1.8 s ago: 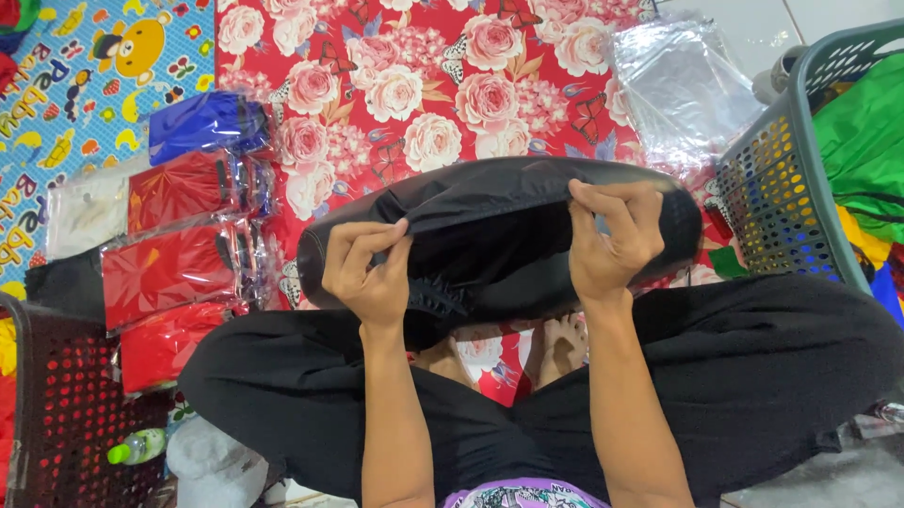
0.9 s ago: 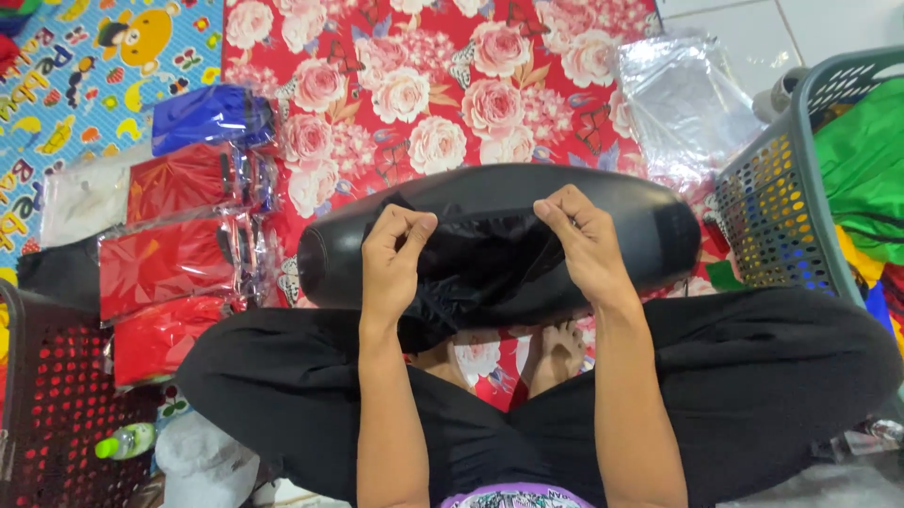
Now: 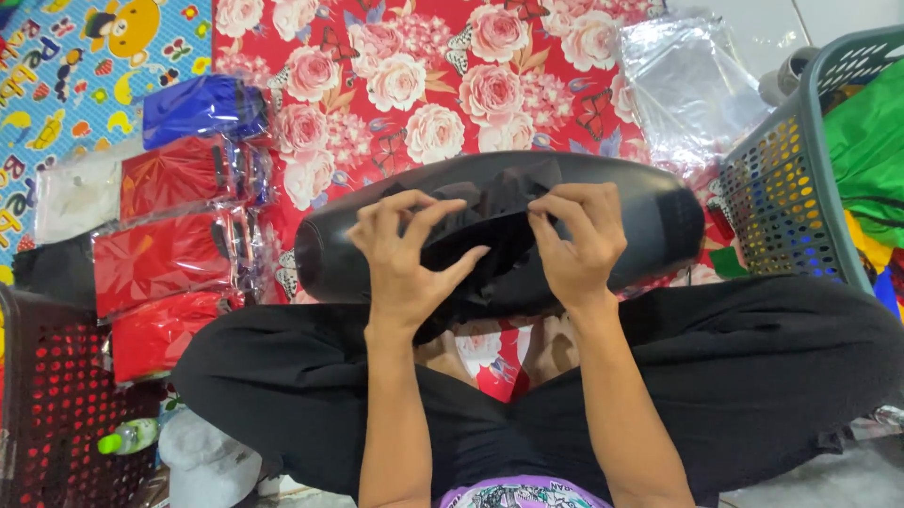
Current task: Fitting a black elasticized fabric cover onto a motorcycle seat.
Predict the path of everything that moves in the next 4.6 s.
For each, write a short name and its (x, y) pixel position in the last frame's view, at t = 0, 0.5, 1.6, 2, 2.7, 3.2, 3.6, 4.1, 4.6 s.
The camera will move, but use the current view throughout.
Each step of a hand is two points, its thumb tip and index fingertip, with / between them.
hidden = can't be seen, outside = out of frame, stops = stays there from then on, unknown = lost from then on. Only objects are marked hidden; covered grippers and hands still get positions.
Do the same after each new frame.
black elasticized fabric seat cover: (487, 247) (484, 220) (491, 234) (479, 247) (500, 247) (497, 232) stops
left hand: (471, 235)/(458, 202) (417, 207)/(430, 215) (435, 215)/(434, 207) (411, 200)/(421, 224) (458, 219)/(462, 215) (486, 230)/(472, 216) (428, 211)/(428, 220) (388, 203)/(394, 210) (426, 215)/(418, 206)
right hand: (542, 188)/(530, 200) (583, 178)/(567, 187) (569, 187)/(553, 174) (539, 199)/(534, 207) (534, 197)/(539, 187) (523, 207)/(519, 214) (568, 178)/(551, 189) (619, 162)/(606, 172) (588, 174)/(569, 176)

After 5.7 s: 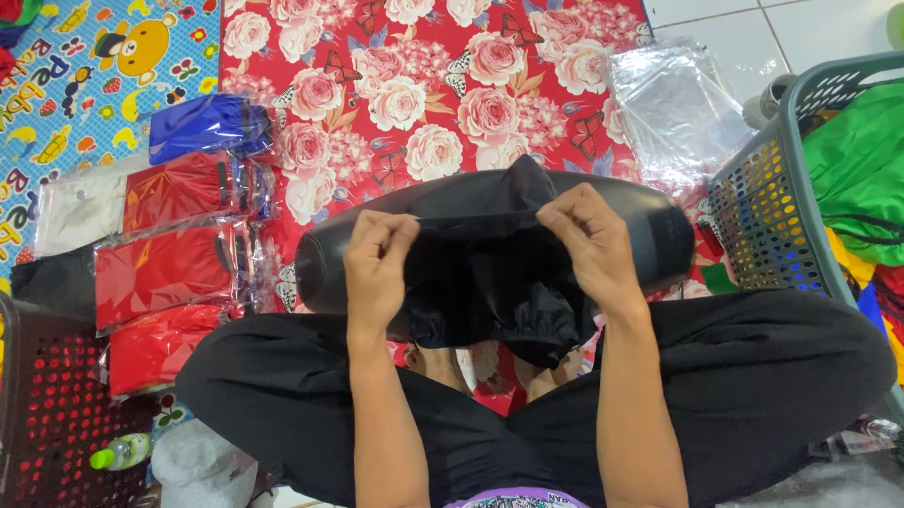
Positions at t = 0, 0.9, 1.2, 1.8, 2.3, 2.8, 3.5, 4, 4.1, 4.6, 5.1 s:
black elasticized fabric seat cover: (494, 265) (493, 259) (488, 250) (487, 244) (487, 246) (488, 278) (488, 268) (482, 259) (481, 264) (468, 279) (489, 253)
left hand: (413, 219)/(420, 230) (458, 225)/(464, 225) (418, 215)/(424, 222) (380, 215)/(386, 217) (396, 219)/(396, 223) (404, 218)/(417, 243) (390, 214)/(400, 248) (421, 227)/(433, 231) (443, 240)/(440, 220) (423, 216)/(427, 215) (419, 214)/(427, 219)
right hand: (543, 208)/(539, 221) (540, 215)/(526, 223) (563, 198)/(548, 204) (581, 184)/(578, 186) (574, 191)/(577, 187) (561, 204)/(550, 221) (570, 196)/(563, 215) (524, 213)/(521, 213) (508, 217)/(505, 223) (485, 262)/(485, 241) (568, 195)/(558, 211)

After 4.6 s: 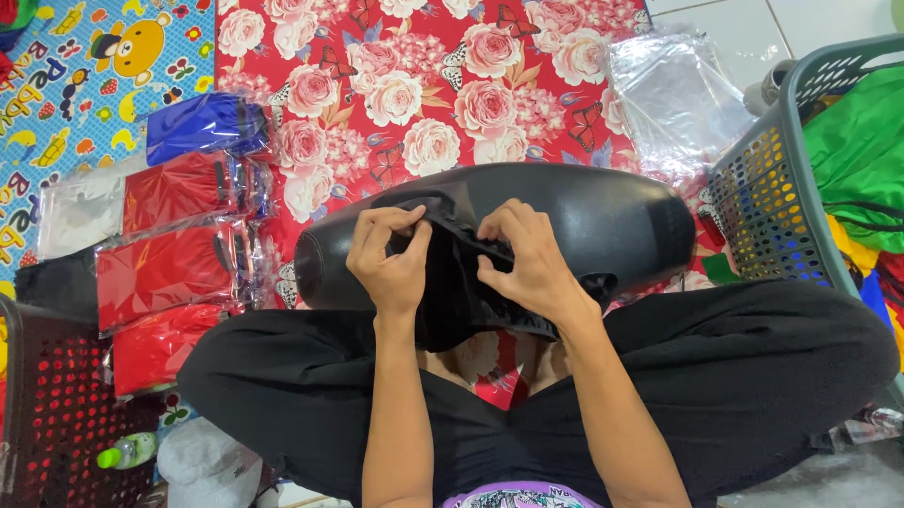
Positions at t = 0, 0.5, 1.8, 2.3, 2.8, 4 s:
black elasticized fabric seat cover: (463, 275) (483, 249) (480, 284) (474, 289) (479, 286) (455, 279)
left hand: (417, 212)/(421, 211) (412, 211)/(420, 216) (452, 236)/(446, 224) (402, 210)/(406, 246) (418, 210)/(414, 241) (129, 208)/(134, 183)
right hand: (481, 257)/(480, 237) (562, 189)/(552, 204) (486, 234)/(508, 211) (534, 192)/(516, 253) (534, 193)/(519, 250) (712, 246)/(744, 259)

